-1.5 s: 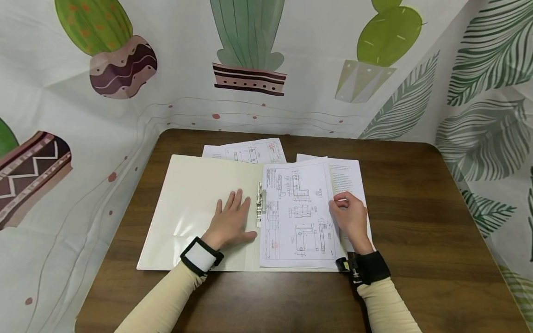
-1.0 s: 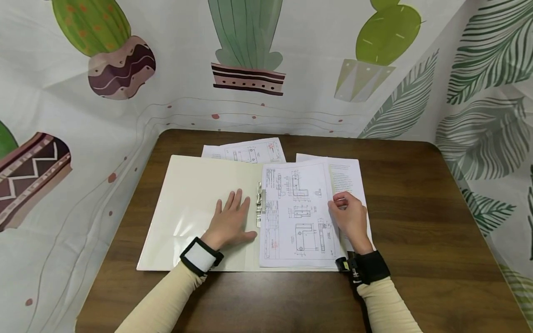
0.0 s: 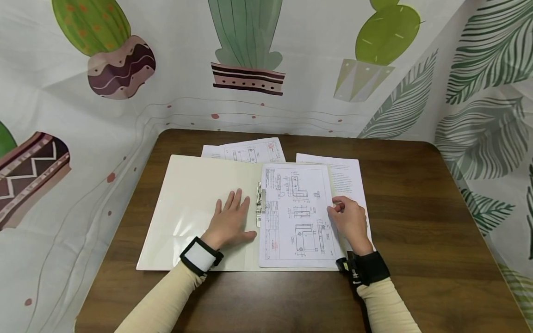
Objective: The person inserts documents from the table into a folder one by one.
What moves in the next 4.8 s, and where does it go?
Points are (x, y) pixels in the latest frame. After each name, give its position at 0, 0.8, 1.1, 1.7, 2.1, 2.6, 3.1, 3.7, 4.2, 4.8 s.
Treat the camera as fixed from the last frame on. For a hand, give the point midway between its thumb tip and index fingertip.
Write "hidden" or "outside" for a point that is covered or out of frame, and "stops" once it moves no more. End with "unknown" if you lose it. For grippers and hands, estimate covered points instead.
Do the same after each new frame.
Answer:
printed text sheet: (345, 183) (345, 183) (345, 183) (345, 183) (345, 183) (345, 183) (345, 183) (345, 183) (345, 183) (339, 199)
right hand: (327, 204) (327, 204) (328, 203) (346, 196) (372, 191) (400, 189) (401, 186) (379, 189) (364, 187) (360, 186)

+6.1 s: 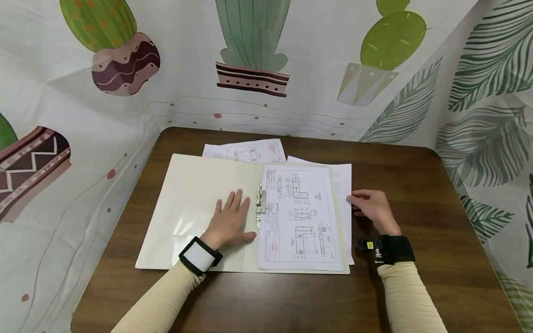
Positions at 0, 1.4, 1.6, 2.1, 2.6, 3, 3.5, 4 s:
printed text sheet: (342, 202) (343, 201) (344, 201) (348, 207) (372, 206) (389, 204) (423, 189) (447, 183)
right hand: (346, 196) (345, 194) (347, 194) (367, 193) (400, 193) (425, 193) (466, 189) (494, 189)

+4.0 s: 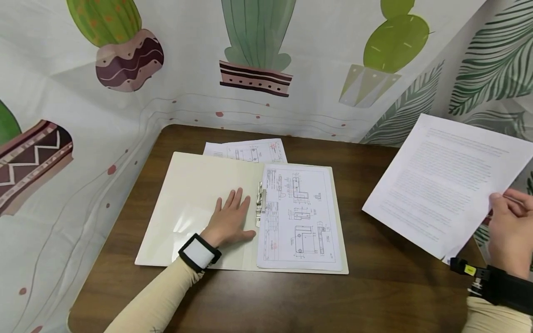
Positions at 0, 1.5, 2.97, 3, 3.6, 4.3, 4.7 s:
printed text sheet: (446, 186) (358, 188) (313, 210) (313, 210) (304, 211) (300, 212) (300, 213)
right hand: (493, 192) (395, 177) (341, 192) (340, 193) (333, 193) (329, 195) (328, 195)

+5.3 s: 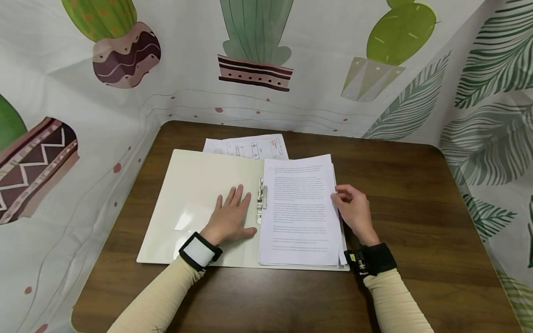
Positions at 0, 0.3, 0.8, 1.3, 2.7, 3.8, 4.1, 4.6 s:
right hand: (329, 192) (329, 193) (329, 196) (327, 197) (345, 168) (321, 134) (310, 133) (294, 137)

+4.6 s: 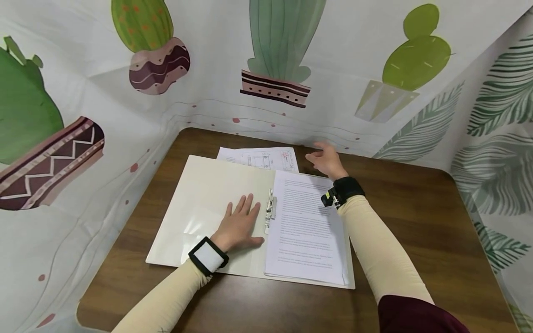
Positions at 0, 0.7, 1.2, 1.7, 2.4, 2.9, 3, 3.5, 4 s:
right hand: (306, 150) (292, 153) (290, 154) (289, 156) stops

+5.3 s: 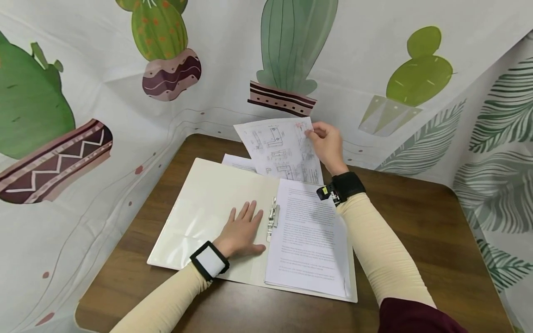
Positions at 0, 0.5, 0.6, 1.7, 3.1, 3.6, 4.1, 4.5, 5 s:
technical drawing sheet: (284, 154) (295, 139) (300, 135) (386, 148) (367, 216) (355, 226) (344, 231) (340, 232) (336, 234)
right hand: (302, 131) (322, 116) (329, 113) (430, 133) (403, 199) (388, 205) (377, 207) (371, 206) (364, 206)

